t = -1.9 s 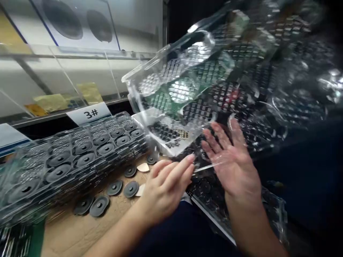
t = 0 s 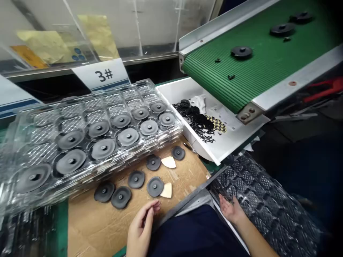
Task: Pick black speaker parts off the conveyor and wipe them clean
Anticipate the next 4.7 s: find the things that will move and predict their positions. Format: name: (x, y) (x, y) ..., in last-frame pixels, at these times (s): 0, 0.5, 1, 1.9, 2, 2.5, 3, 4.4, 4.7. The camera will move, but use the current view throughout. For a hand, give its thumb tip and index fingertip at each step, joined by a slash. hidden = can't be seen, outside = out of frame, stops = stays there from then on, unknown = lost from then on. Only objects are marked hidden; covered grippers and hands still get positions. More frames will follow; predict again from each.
empty clear plastic tray: (265, 208) (220, 208) stops
black speaker part: (155, 187) (155, 186) (158, 201) (115, 235) (117, 234) (122, 231) (128, 249) hidden outside
cream wedge sponge: (167, 191) (167, 191) (165, 193) (163, 198) (161, 200) (114, 233) outside outside outside
left hand: (153, 211)/(157, 204) (157, 201)/(158, 176) (155, 210)/(155, 186) (96, 253)/(108, 223) (100, 250)/(110, 221) (111, 242)/(121, 208) outside/(142, 214) unknown
right hand: (225, 196)/(220, 195) (208, 201)/(207, 213) (166, 204)/(168, 215) (162, 203)/(161, 197) (160, 204)/(157, 200) (111, 243)/(93, 244) outside outside outside

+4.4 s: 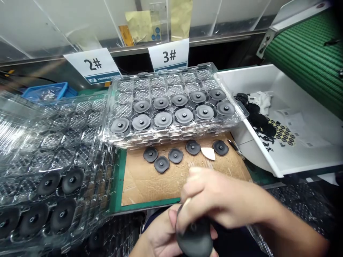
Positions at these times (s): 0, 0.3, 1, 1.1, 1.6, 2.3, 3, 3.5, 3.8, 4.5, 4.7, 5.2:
black speaker part: hidden (190, 226) (173, 185) (167, 189) (176, 199) (172, 191) (172, 181) (177, 191) (180, 196) (185, 217) (182, 215) (182, 201)
cream wedge sponge: (185, 214) (180, 210) (161, 190) (173, 203) (175, 182) (198, 172) (195, 179) (165, 181) (175, 187) (169, 210) (180, 166) (202, 172)
right hand: (194, 226)/(179, 241) (195, 212)/(183, 211) (181, 200)/(167, 191) (172, 200)/(157, 198) (188, 197)/(173, 195) (200, 180)/(197, 168) (196, 176)/(190, 173) (182, 193)/(168, 185) (183, 195)/(171, 193) (182, 219)/(169, 223) (191, 171)/(179, 171) (202, 180)/(193, 173)

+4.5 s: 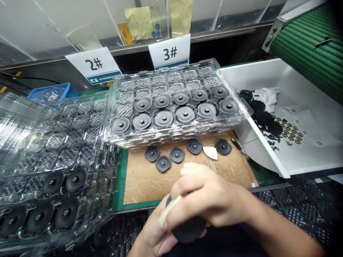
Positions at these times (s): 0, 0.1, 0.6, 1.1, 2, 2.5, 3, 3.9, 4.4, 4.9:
black speaker part: (186, 218) (183, 217) (183, 202) (180, 197) (176, 190) (182, 193) (186, 210) (189, 202) (186, 216) outside
cream wedge sponge: (168, 212) (182, 167) (206, 174) (199, 185) (183, 211) (201, 191) (178, 192) (203, 173) stops
left hand: (188, 202)/(195, 194) (187, 213)/(195, 195) (183, 207)/(189, 183) unknown
right hand: (182, 222)/(169, 226) (192, 172)/(179, 172) (204, 180)/(194, 174) (186, 192)/(169, 196) (180, 201)/(165, 204) (202, 193)/(188, 188) (184, 193)/(172, 194) (211, 187)/(205, 187) (201, 225)/(199, 216) (168, 210)/(170, 206)

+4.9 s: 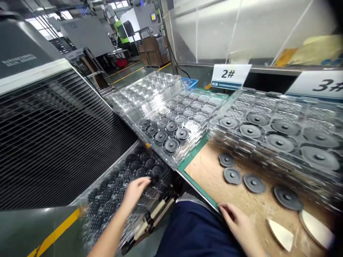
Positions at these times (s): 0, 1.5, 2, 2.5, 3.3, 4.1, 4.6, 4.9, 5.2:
cream wedge sponge: (281, 235) (281, 235) (281, 235) (281, 235) (266, 225) (266, 204) (301, 222) (279, 211) (295, 212)
black speaker part: hidden hidden outside (297, 217) (258, 191) (259, 195) (280, 210) (290, 222) (303, 239)

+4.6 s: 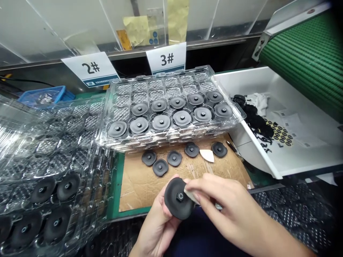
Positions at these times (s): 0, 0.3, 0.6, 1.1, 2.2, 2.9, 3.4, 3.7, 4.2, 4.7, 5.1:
cream wedge sponge: (191, 194) (175, 211) (191, 177) (202, 185) (202, 180) (202, 180) (202, 180) (195, 182) (173, 207) (162, 202) (180, 208)
black speaker part: (180, 198) (185, 211) (192, 228) (185, 206) (176, 196) (175, 197) (174, 189) (167, 184) (168, 191) stops
right hand: (198, 196)/(185, 194) (182, 220)/(171, 230) (196, 178)/(186, 177) (200, 190)/(196, 178) (196, 211)/(188, 201) (194, 208)/(186, 201) (208, 179)/(204, 169) (197, 183)/(194, 178) (173, 205)/(159, 202) (179, 207)/(164, 199) (190, 206)/(176, 197)

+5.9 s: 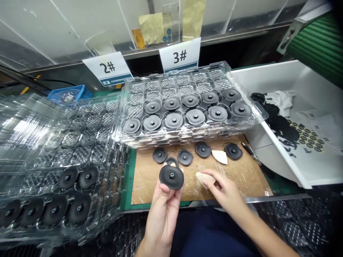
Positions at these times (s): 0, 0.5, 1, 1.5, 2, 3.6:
cream wedge sponge: (204, 178) (179, 196) (212, 198) (210, 182) (213, 168) (187, 199)
black speaker part: (171, 177) (179, 184) (192, 199) (195, 197) (191, 187) (204, 228)
left hand: (165, 180)/(162, 165) (177, 190)/(170, 167) (186, 204)/(184, 176) (179, 201)/(192, 180) (182, 189)/(187, 172) (201, 222)/(212, 209)
right hand: (204, 179)/(199, 173) (188, 198)/(173, 190) (214, 207)/(198, 199) (214, 179)/(206, 172) (215, 171)/(211, 165) (206, 201)/(190, 199)

